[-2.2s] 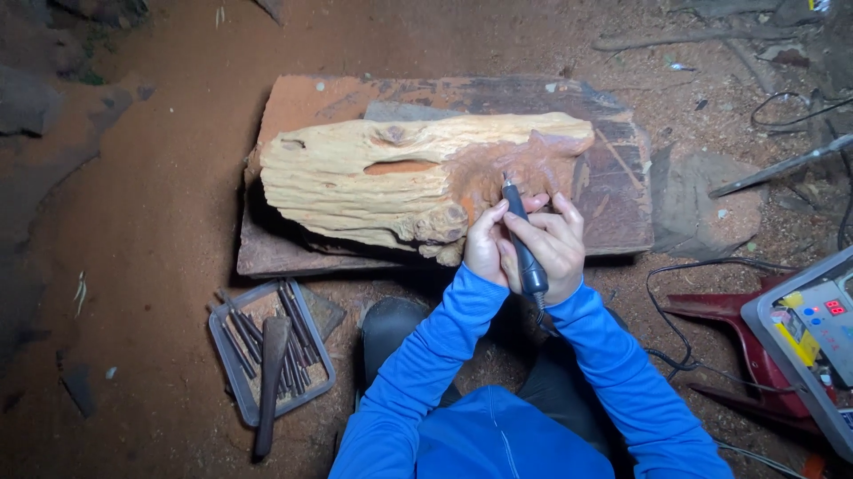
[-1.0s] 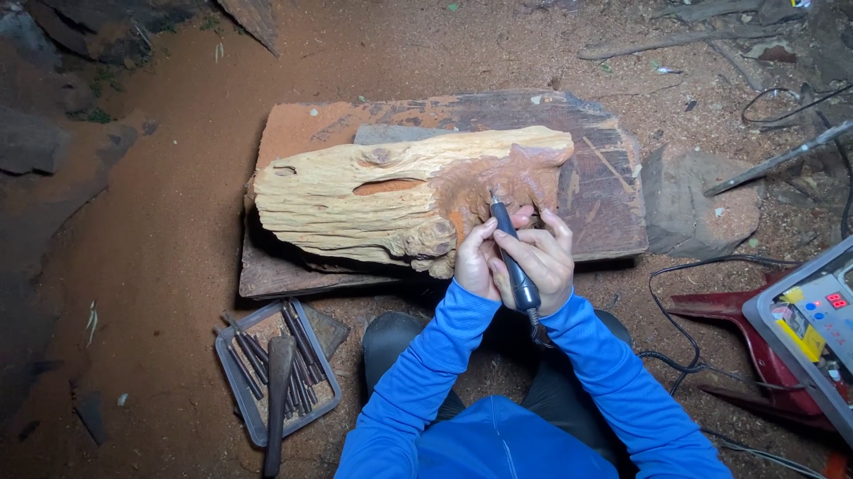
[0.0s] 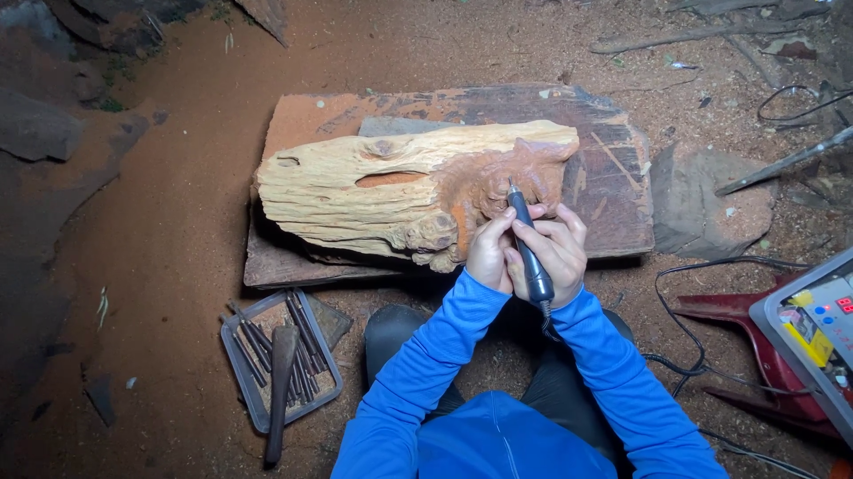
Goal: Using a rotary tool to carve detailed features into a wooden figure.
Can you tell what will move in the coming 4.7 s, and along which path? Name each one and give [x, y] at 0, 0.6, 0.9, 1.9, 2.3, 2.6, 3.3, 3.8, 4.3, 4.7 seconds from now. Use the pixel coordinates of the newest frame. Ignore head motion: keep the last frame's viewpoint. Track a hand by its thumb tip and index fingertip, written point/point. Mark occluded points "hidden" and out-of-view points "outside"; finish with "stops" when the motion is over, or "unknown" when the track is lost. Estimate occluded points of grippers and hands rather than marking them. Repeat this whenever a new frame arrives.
black rotary carving tool: [529, 247] [528, 251] [528, 252] [534, 258] [531, 260] [564, 293] [557, 250] [569, 293] [563, 252] [549, 241]
left hand: [513, 206]/[536, 205] [514, 211]/[534, 209] [513, 212]/[536, 211] [522, 220]/[538, 222] [523, 222]/[539, 224] [547, 251]/[559, 251] [541, 213]/[552, 217] [566, 253]/[573, 261] [558, 236]/[560, 232] [546, 232]/[554, 230]
right hand: [507, 246]/[512, 220] [507, 251]/[513, 224] [505, 253]/[512, 226] [509, 264]/[519, 233] [509, 268]/[520, 237] [541, 304]/[556, 263] [537, 252]/[544, 222] [570, 311]/[578, 263] [555, 273]/[565, 234] [546, 263]/[550, 228]

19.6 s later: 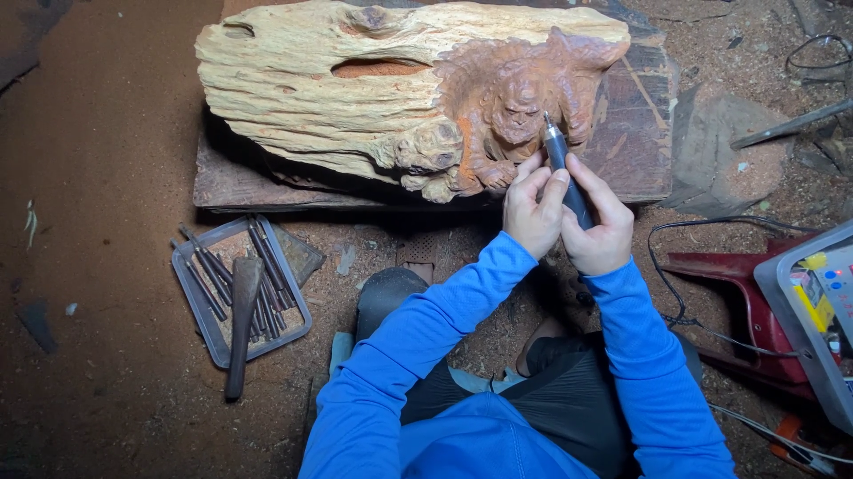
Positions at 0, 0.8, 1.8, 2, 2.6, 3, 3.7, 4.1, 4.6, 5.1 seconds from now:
black rotary carving tool: [566, 180] [565, 177] [565, 177] [565, 179] [698, 189] [705, 173] [608, 184] [590, 172] stops
left hand: [562, 175]/[567, 184] [564, 171]/[571, 172] [561, 171]/[569, 172] [562, 171]/[568, 174] [594, 246]/[572, 257] [465, 239]/[463, 220] [604, 181]/[608, 181] [588, 172]/[594, 167] stops
right hand: [562, 201]/[572, 158] [563, 199]/[571, 155] [561, 198]/[568, 156] [560, 199]/[570, 157] [669, 217]/[686, 184] [682, 208]/[703, 166] [602, 212]/[621, 163] [582, 195]/[603, 155] [575, 191]/[599, 152] [575, 191]/[601, 154]

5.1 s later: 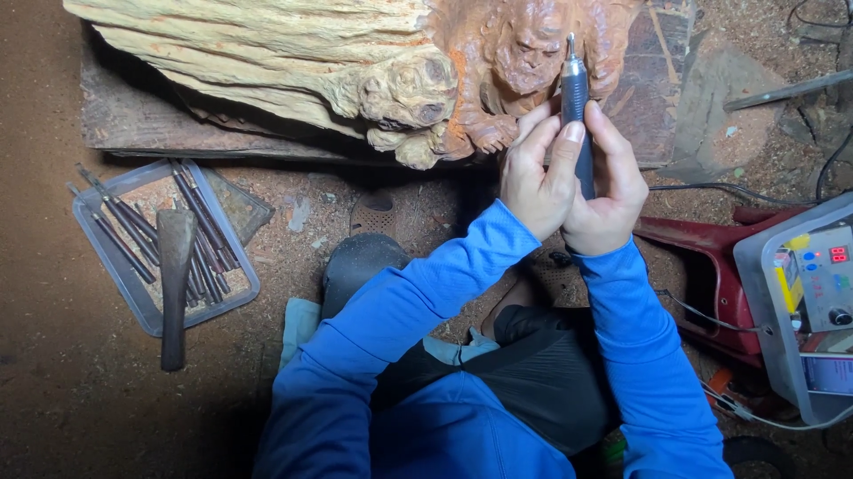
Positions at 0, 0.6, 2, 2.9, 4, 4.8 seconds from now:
left hand: [575, 131]/[584, 122] [579, 133]/[586, 129] [577, 142]/[579, 147] stops
right hand: [561, 152]/[599, 108] [564, 153]/[599, 110] [555, 169]/[598, 122] [559, 170]/[595, 124] stops

